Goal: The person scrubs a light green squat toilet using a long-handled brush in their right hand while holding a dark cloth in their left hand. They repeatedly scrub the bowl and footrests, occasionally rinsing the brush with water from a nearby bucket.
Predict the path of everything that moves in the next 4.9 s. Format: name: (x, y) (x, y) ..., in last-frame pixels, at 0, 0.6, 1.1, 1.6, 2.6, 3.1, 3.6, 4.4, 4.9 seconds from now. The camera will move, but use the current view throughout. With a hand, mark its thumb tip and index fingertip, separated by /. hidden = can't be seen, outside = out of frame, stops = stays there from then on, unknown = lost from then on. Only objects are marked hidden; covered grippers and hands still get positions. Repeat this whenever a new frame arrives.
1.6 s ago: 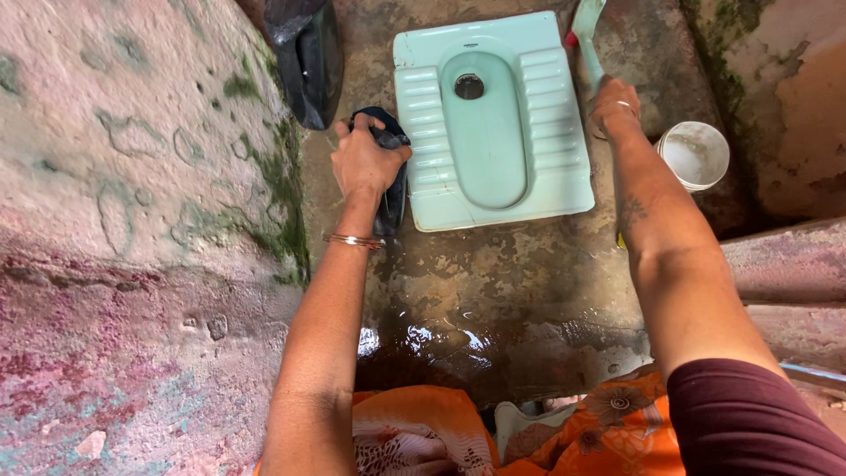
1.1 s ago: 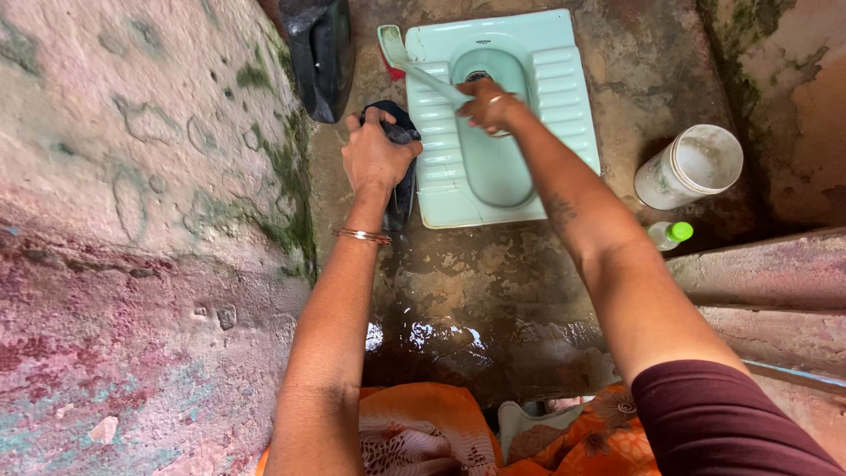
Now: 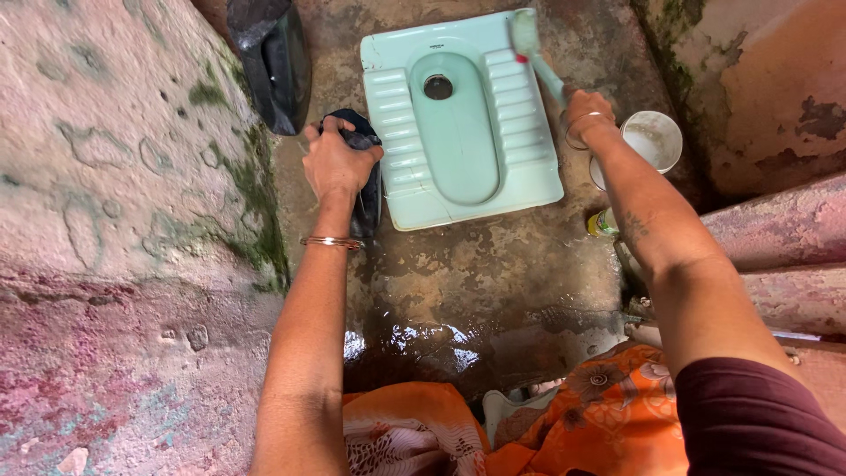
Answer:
long-handled green toilet brush: (542, 69) (510, 71) (542, 61) (522, 56) (413, 66) (386, 96) (391, 100) (408, 100) (389, 125)
right hand: (566, 109)/(565, 94) (547, 124)/(543, 98) (556, 111)/(557, 92) (544, 97)/(544, 84) (443, 123)/(436, 95) (429, 144)/(418, 116) (432, 162)/(426, 129) (432, 171)/(430, 136) (432, 198)/(428, 161)

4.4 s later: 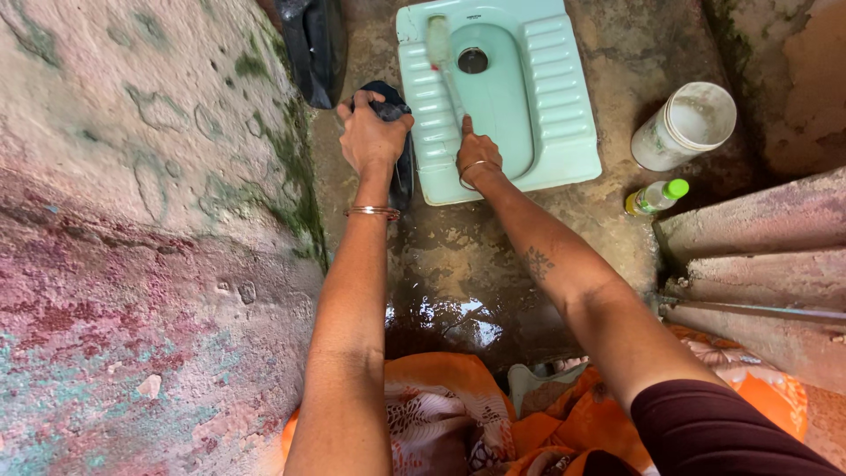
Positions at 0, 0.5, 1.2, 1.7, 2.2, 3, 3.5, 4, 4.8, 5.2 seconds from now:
long-handled green toilet brush: (447, 77) (427, 101) (442, 106) (449, 122) (450, 140) (455, 171) (434, 197) (491, 221) (595, 189) (577, 195)
black plastic jug: (393, 145) (394, 143) (394, 142) (390, 148) (391, 180) (396, 227) (398, 235) (406, 234) (422, 224) (429, 215)
left hand: (409, 124)/(377, 101) (411, 122)/(380, 101) (408, 121)/(375, 100) (400, 124)/(368, 103) (399, 156)/(366, 138) (419, 222)/(365, 187) (425, 230)/(375, 188) (427, 243)/(382, 186) (429, 229)/(405, 175) (433, 220)/(411, 168)
right hand: (468, 150)/(467, 114) (467, 176)/(464, 139) (471, 193)/(470, 152) (486, 209)/(477, 166) (489, 219)/(482, 178) (484, 244)/(477, 206) (478, 267)/(475, 233) (538, 283)/(524, 254) (619, 259)/(613, 235) (625, 260)/(615, 229)

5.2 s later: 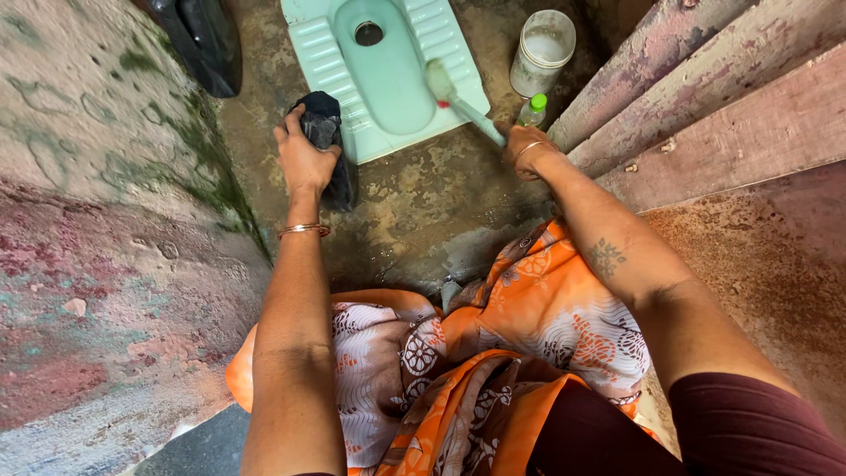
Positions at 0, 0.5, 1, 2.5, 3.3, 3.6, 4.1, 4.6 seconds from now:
long-handled green toilet brush: (461, 106) (482, 82) (463, 69) outside outside (324, 28) outside (348, 30)
black plastic jug: (329, 145) (333, 140) (332, 140) (325, 128) stops
left hand: (333, 150)/(299, 106) (336, 144)/(304, 102) (339, 141)/(304, 101) (345, 141)/(305, 101) stops
right hand: (515, 151)/(503, 128) (516, 138)/(509, 122) (505, 118)/(501, 98) (466, 11)/(474, 11) (456, 4)/(461, 2) (371, 59)/(364, 51) (468, 6)/(473, 11) (394, 47)/(395, 34)

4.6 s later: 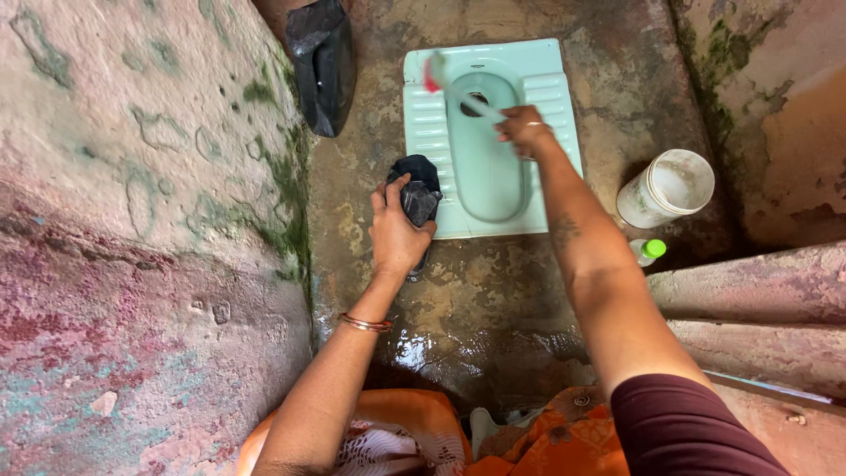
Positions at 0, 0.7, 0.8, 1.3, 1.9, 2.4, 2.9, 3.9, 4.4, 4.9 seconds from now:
long-handled green toilet brush: (459, 94) (411, 103) (449, 99) (521, 79) (441, 104) (425, 98) (444, 99) (432, 102) (448, 109) (438, 104)
black plastic jug: (415, 208) (418, 205) (417, 204) (417, 203) (391, 210) (376, 200) stops
left hand: (429, 225)/(404, 174) (431, 223)/(406, 173) (431, 224)/(406, 173) (430, 220)/(407, 169) (393, 212)/(362, 171) (399, 208)/(359, 165) (399, 206)/(361, 164) stops
right hand: (498, 128)/(503, 113) (457, 132)/(453, 114) (491, 131)/(492, 115) (521, 125)/(525, 121) (467, 155)/(462, 140) (470, 148)/(460, 126) (472, 158)/(467, 132) (463, 167)/(460, 137) (469, 173)/(465, 141) (463, 163)/(460, 132)

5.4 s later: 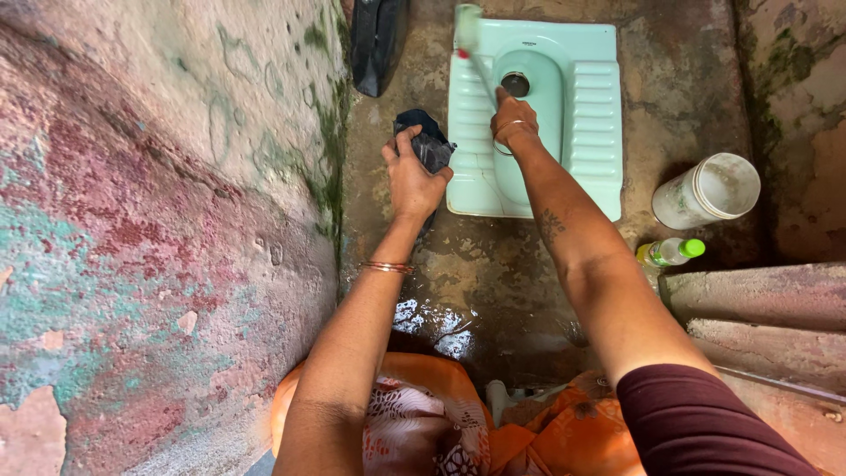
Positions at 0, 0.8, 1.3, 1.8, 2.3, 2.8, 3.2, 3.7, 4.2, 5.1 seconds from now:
long-handled green toilet brush: (477, 62) (492, 85) (463, 103) (492, 117) (471, 144) (498, 165) (481, 184) (491, 245) (626, 253) (620, 239)
black plastic jug: (424, 161) (423, 165) (422, 168) (425, 179) (424, 218) (425, 244) (422, 248) (428, 256) (455, 250) (473, 233)
left hand: (448, 172)/(414, 127) (447, 172)/(414, 127) (448, 172)/(414, 128) (446, 184)/(414, 135) (450, 222)/(412, 174) (450, 245)/(407, 201) (450, 249)/(404, 208) (452, 266)/(405, 205) (476, 265)/(447, 202) (484, 252)/(466, 188)
right hand: (502, 122)/(500, 91) (503, 156)/(505, 121) (500, 179)/(497, 144) (504, 185)/(506, 151) (512, 208)/(502, 177) (511, 225)/(510, 197) (503, 250)/(498, 223) (546, 305)/(533, 273) (653, 318)/(650, 286) (658, 303)/(655, 278)

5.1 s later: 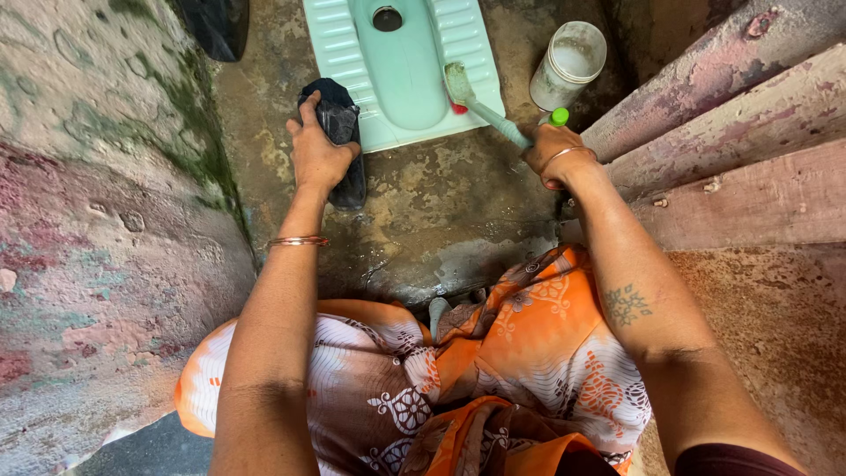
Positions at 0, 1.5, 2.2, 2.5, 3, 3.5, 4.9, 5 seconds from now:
long-handled green toilet brush: (481, 110) (497, 89) (485, 87) (493, 80) (475, 78) (482, 68) (463, 50) (462, 49)
left hand: (355, 153)/(315, 94) (356, 150)/(314, 92) (357, 152)/(314, 94) (358, 151)/(314, 93) (357, 151)/(314, 93) (359, 151)/(315, 94) (358, 135)/(306, 84) (358, 133)/(305, 82)
right hand: (530, 156)/(525, 137) (526, 130)/(519, 110) (526, 132)/(519, 108) (527, 130)/(518, 104) (520, 122)/(511, 98) (511, 114)/(504, 94) (499, 101)/(497, 73) (504, 99)/(499, 72)

